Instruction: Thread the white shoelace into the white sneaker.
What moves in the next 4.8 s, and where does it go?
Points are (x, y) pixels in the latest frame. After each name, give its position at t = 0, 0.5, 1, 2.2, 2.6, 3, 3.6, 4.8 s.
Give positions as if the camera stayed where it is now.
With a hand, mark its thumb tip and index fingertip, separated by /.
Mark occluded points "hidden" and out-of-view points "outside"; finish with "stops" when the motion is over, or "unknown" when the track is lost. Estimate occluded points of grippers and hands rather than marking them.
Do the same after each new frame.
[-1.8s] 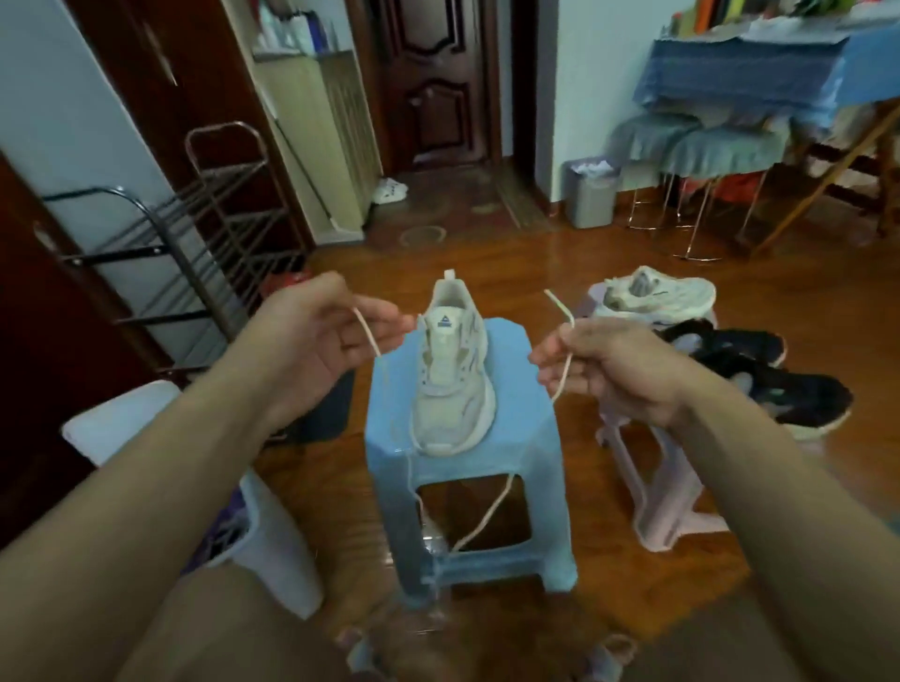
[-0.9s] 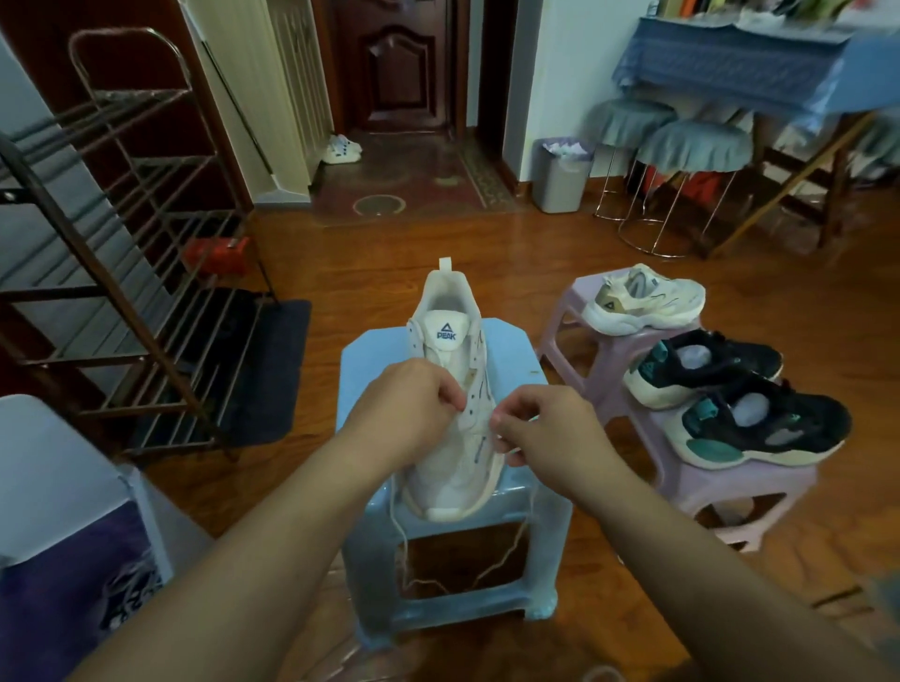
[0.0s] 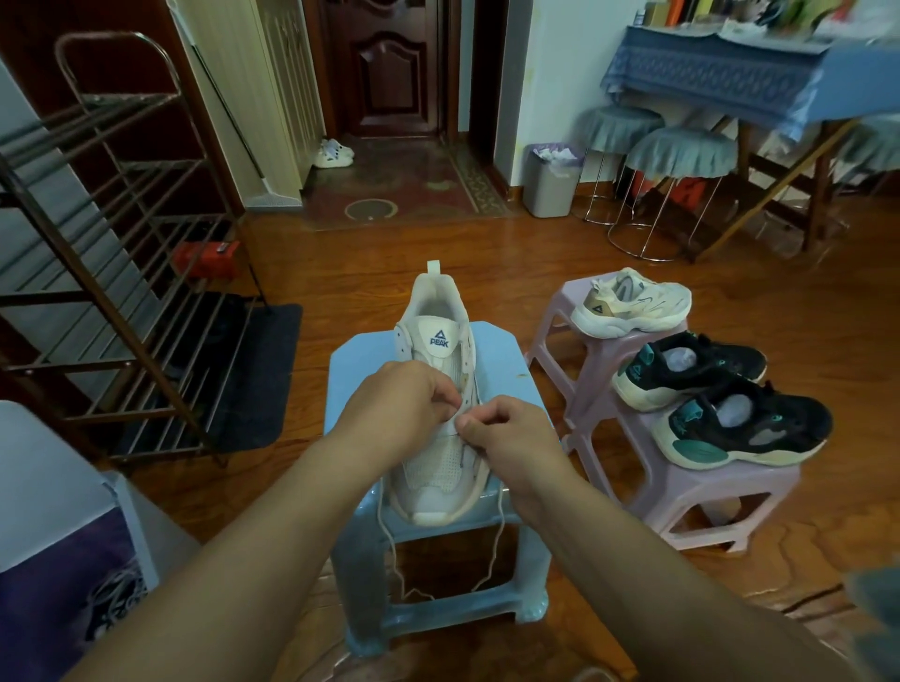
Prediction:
white shoelace: (433, 596) (431, 570) (407, 567) (443, 572) (449, 569) (430, 590) (379, 544) (386, 585)
white sneaker with blue tongue logo: (442, 429) (432, 403) (422, 410) (423, 417) stops
left hand: (451, 400)/(461, 406) (398, 315)/(411, 320) (335, 394)/(346, 370) (395, 425)/(389, 437) (397, 417)/(405, 429) (405, 409)/(400, 414) (402, 356)/(413, 360) (421, 353)/(428, 345)
right hand: (456, 419)/(461, 424) (445, 431)/(448, 377) (424, 398)/(426, 376) (415, 397)/(402, 395) (416, 399)/(401, 398) (416, 403)/(404, 405) (425, 338)/(410, 318) (434, 352)/(426, 355)

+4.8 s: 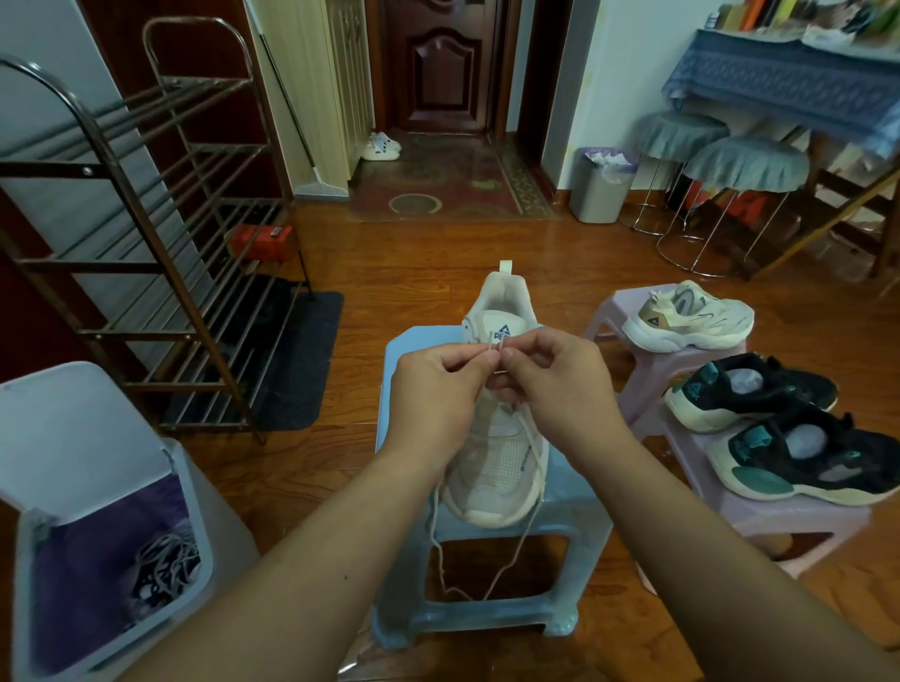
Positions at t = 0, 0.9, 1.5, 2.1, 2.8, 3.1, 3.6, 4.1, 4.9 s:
white shoelace: (447, 584) (453, 589) (452, 593) (508, 303) (518, 286) (545, 284) (445, 528) (533, 330) (528, 351)
left hand: (494, 351)/(502, 344) (498, 351)/(507, 354) (510, 404)/(513, 393) (521, 344)/(532, 347) (513, 348)/(525, 375) (524, 360)/(536, 397) (511, 354)/(528, 382) (539, 224)/(557, 257) (537, 233)/(554, 261)
right hand: (505, 351)/(498, 354) (501, 345)/(494, 344) (503, 342)/(499, 353) (541, 149)/(540, 159) (532, 173)/(529, 187) (595, 121)/(588, 128) (480, 416)/(516, 372) (489, 436)/(537, 382) (536, 435)/(501, 456)

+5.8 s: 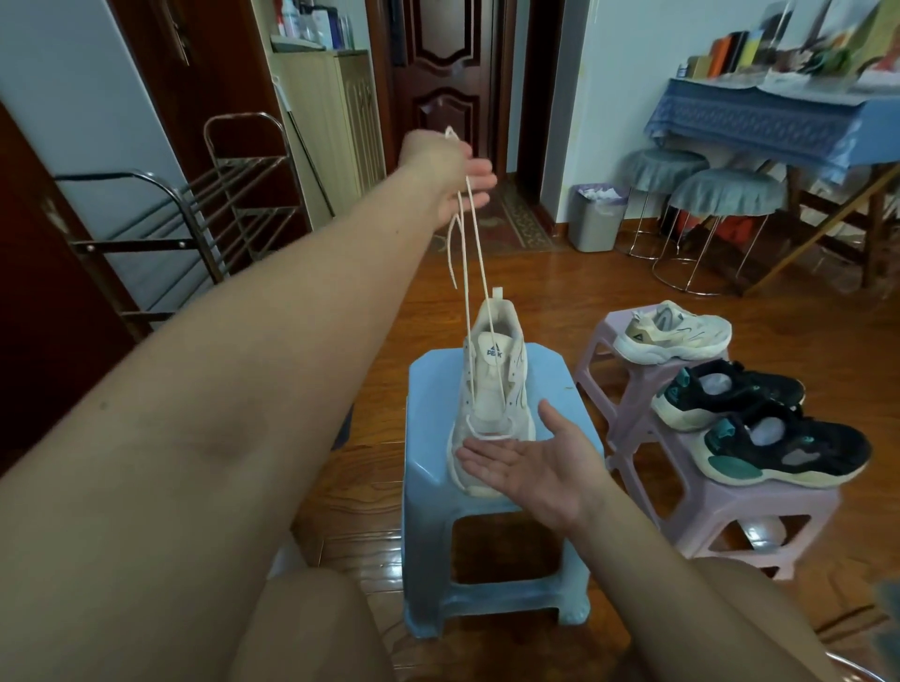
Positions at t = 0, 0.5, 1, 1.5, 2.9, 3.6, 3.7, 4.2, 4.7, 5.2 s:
white shoelace: (475, 267) (491, 229) (494, 203) (475, 107) (588, 422) (488, 416) stops
white sneaker with blue tongue logo: (492, 401) (492, 397) (495, 405) (495, 405) (490, 383) (491, 402) stops
left hand: (448, 159)/(470, 161) (485, 105)/(507, 116) (505, 98)/(526, 111) outside (479, 409)/(483, 404) (475, 430)/(467, 404) (475, 431)/(475, 396) (477, 430)/(479, 394) (409, 360)/(420, 337) (475, 403)/(478, 406)
right hand: (528, 396)/(479, 436) (525, 395)/(479, 434) (491, 184)/(484, 201) outside (478, 412)/(475, 406) (508, 393)/(508, 389) (506, 400)/(511, 399) (511, 368)/(518, 377) (556, 350)/(539, 353) (514, 373)/(512, 379)

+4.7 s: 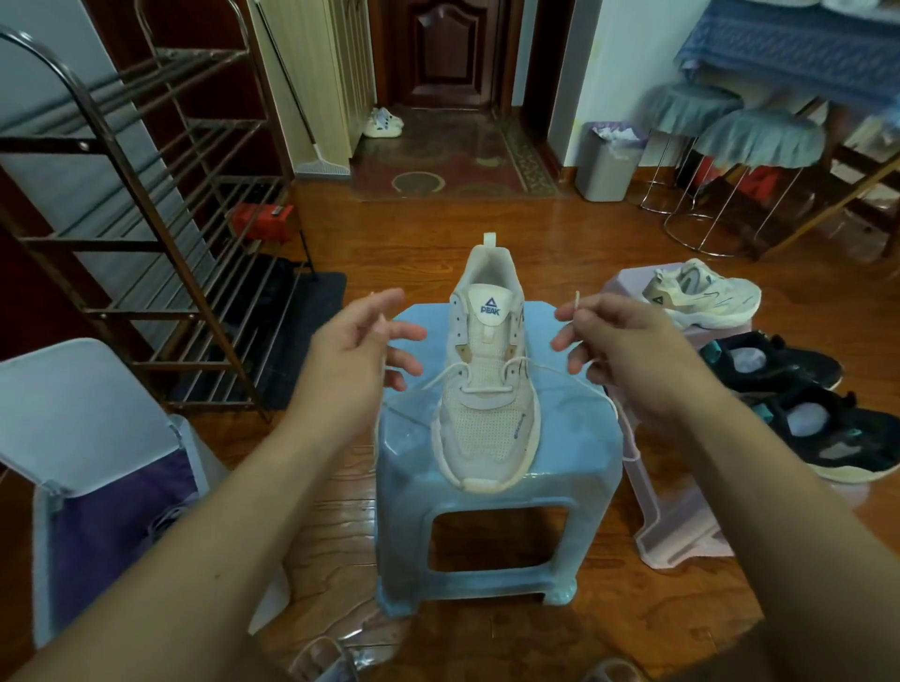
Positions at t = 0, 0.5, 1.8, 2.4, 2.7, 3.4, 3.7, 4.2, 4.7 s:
white shoelace: (487, 389) (487, 390) (426, 401) (454, 448) (459, 448) (464, 441) (468, 441) (489, 393) (451, 388)
left hand: (380, 319)/(397, 288) (467, 380)/(471, 385) (288, 324)/(297, 302) (446, 373)/(441, 383) (447, 369)/(439, 382) (457, 369)/(452, 387) (456, 345)/(456, 329) (474, 373)/(469, 353) (352, 335)/(373, 332)
right hand: (581, 316)/(558, 319) (520, 342)/(518, 351) (501, 366)/(476, 335) (477, 362)/(463, 346) (464, 368)/(454, 361) (463, 363)/(457, 356) (464, 358)/(459, 363) (515, 354)/(505, 356) (499, 351)/(513, 353)

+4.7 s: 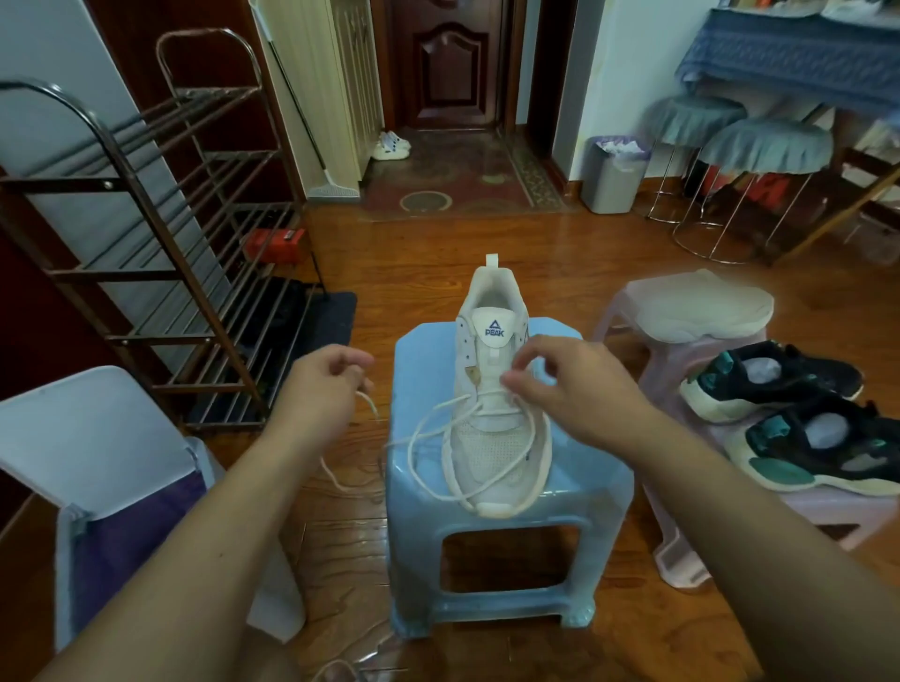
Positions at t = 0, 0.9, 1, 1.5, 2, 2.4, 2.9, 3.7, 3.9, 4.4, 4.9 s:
white shoelace: (457, 408) (485, 406) (487, 408) (523, 390) (507, 391) (498, 404) (495, 409) (517, 398) (518, 398) (508, 396) (487, 390)
left hand: (360, 358)/(380, 354) (501, 399)/(486, 353) (509, 431)/(488, 353) (499, 432)/(483, 348) (484, 382)/(486, 381) (494, 392)/(477, 392) (482, 402)/(474, 396) (513, 363)/(519, 352) (516, 365)/(522, 355) (498, 347)/(506, 350) (372, 341)/(352, 310)
right hand: (504, 370)/(518, 372) (499, 382)/(526, 384) (504, 386)/(524, 395) (585, 383)/(595, 397) (562, 368)/(548, 364) (504, 383)/(498, 386) (504, 390)/(516, 408) (539, 378)/(537, 389) (540, 376)/(538, 389) (544, 385)/(514, 357) (558, 381)/(509, 355)

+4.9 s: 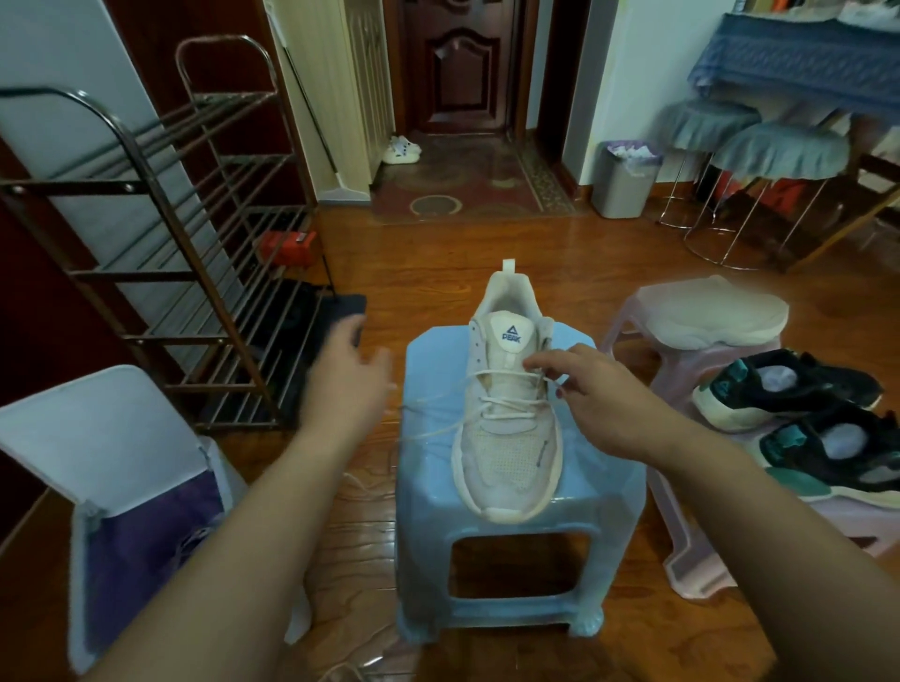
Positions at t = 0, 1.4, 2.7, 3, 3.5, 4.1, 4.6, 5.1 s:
white shoelace: (499, 394) (470, 374) (458, 369) (446, 393) (460, 369) (495, 408) (482, 398) (483, 401)
left hand: (386, 344)/(366, 312) (377, 371)/(377, 373) (374, 341)/(383, 353) (428, 341)/(434, 344) (379, 351)/(386, 358) (477, 357)/(482, 331) (449, 354)/(446, 373) (457, 348)/(455, 368)
right hand: (571, 386)/(522, 359) (536, 366)/(537, 307) (625, 297)/(606, 297) (474, 375)/(464, 332) (599, 321)/(576, 333) (478, 342)/(475, 357) (500, 350)/(484, 339) (481, 357)/(471, 349)

